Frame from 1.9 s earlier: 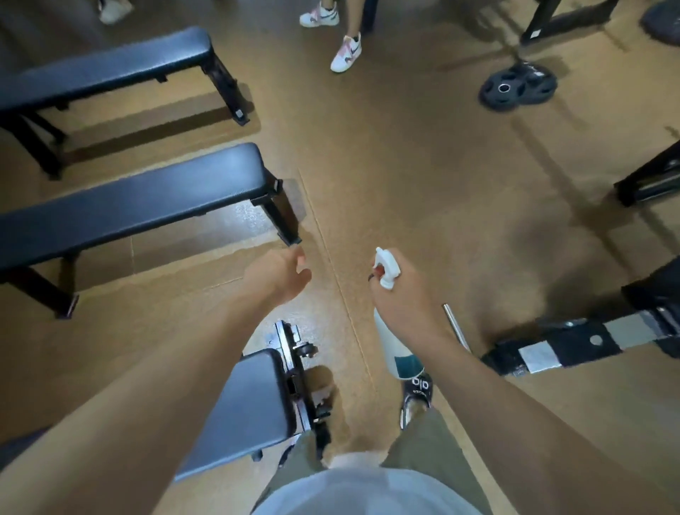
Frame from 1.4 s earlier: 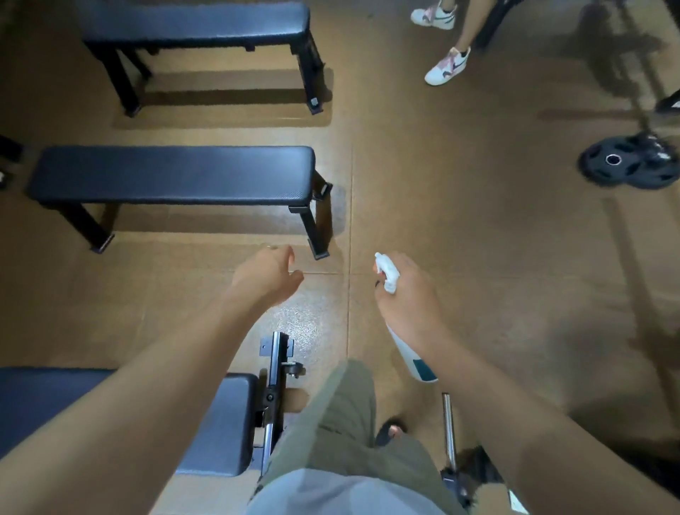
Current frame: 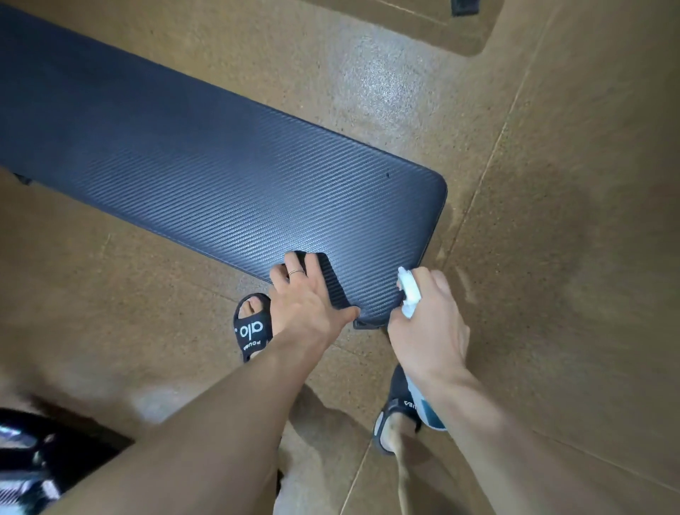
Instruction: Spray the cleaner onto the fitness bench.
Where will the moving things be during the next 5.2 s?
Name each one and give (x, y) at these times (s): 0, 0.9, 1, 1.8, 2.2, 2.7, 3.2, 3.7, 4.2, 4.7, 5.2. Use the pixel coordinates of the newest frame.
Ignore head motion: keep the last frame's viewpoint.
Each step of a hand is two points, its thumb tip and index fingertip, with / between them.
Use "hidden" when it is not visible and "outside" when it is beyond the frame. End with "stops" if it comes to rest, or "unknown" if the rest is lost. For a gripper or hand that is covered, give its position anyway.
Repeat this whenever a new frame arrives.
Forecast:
white spray bottle with teal label: (419, 356) (382, 347) (359, 338) (175, 256) (123, 219) (34, 199) outside outside outside outside outside
left hand: (361, 306)/(309, 264) (306, 284)/(281, 252) (281, 269)/(241, 239) (163, 239)/(176, 199) (111, 196)/(86, 156) (38, 168)/(11, 134) outside outside outside outside outside
right hand: (403, 305)/(405, 291) (366, 292)/(367, 284) (338, 289)/(340, 276) (168, 216)/(156, 202) (117, 186)/(102, 168) (25, 171)/(6, 149) outside outside outside outside outside

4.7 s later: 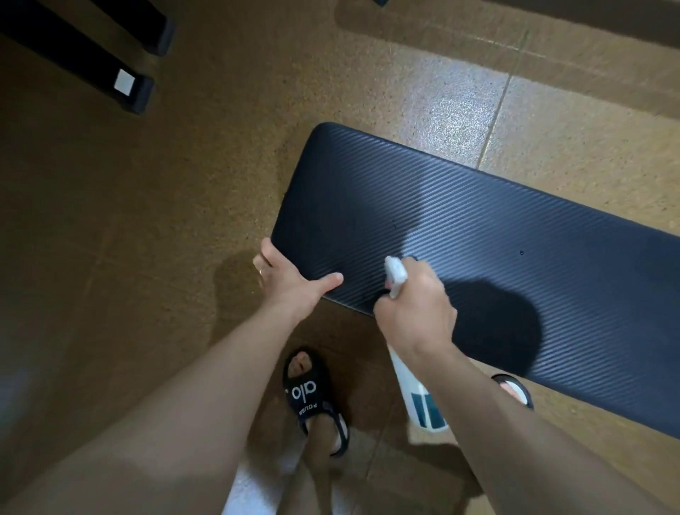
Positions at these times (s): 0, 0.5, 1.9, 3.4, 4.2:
white spray bottle with teal label: (411, 356) (411, 414) hidden outside outside
right hand: (394, 295)/(395, 280) (390, 345)/(385, 330) unknown

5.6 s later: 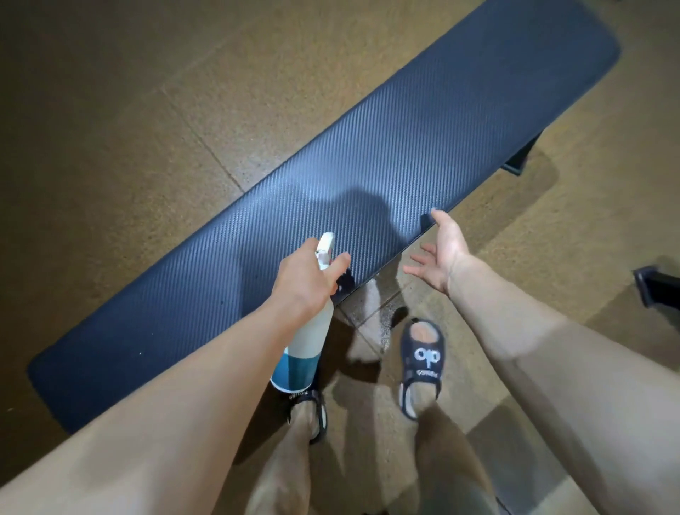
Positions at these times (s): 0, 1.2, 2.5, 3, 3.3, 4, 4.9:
white spray bottle with teal label: (308, 322) (405, 262) (523, 131) (606, 84) (641, 71) outside hidden
left hand: (345, 250)/(327, 259) (426, 200)/(410, 213) (546, 69)/(521, 89) (630, 34)/(610, 41) (665, 26)/(639, 33) outside unknown
right hand: (428, 211)/(429, 226) (439, 194)/(433, 207) (619, 58)/(590, 87) (639, 45)/(596, 66) (663, 27)/(638, 43) outside unknown

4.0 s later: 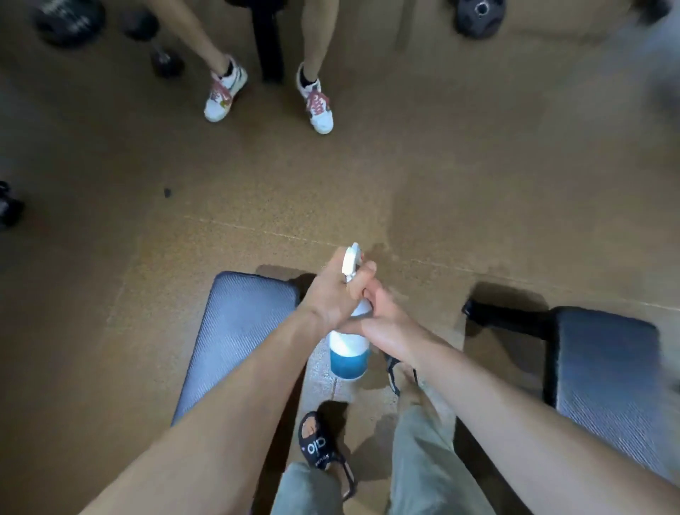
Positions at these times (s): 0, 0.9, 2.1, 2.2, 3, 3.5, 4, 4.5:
white spray bottle with teal label: (350, 321) outside outside outside outside outside outside outside
left hand: (371, 265)/(366, 268) outside outside outside outside outside outside outside
right hand: (331, 332)/(340, 275) outside outside outside outside outside outside outside

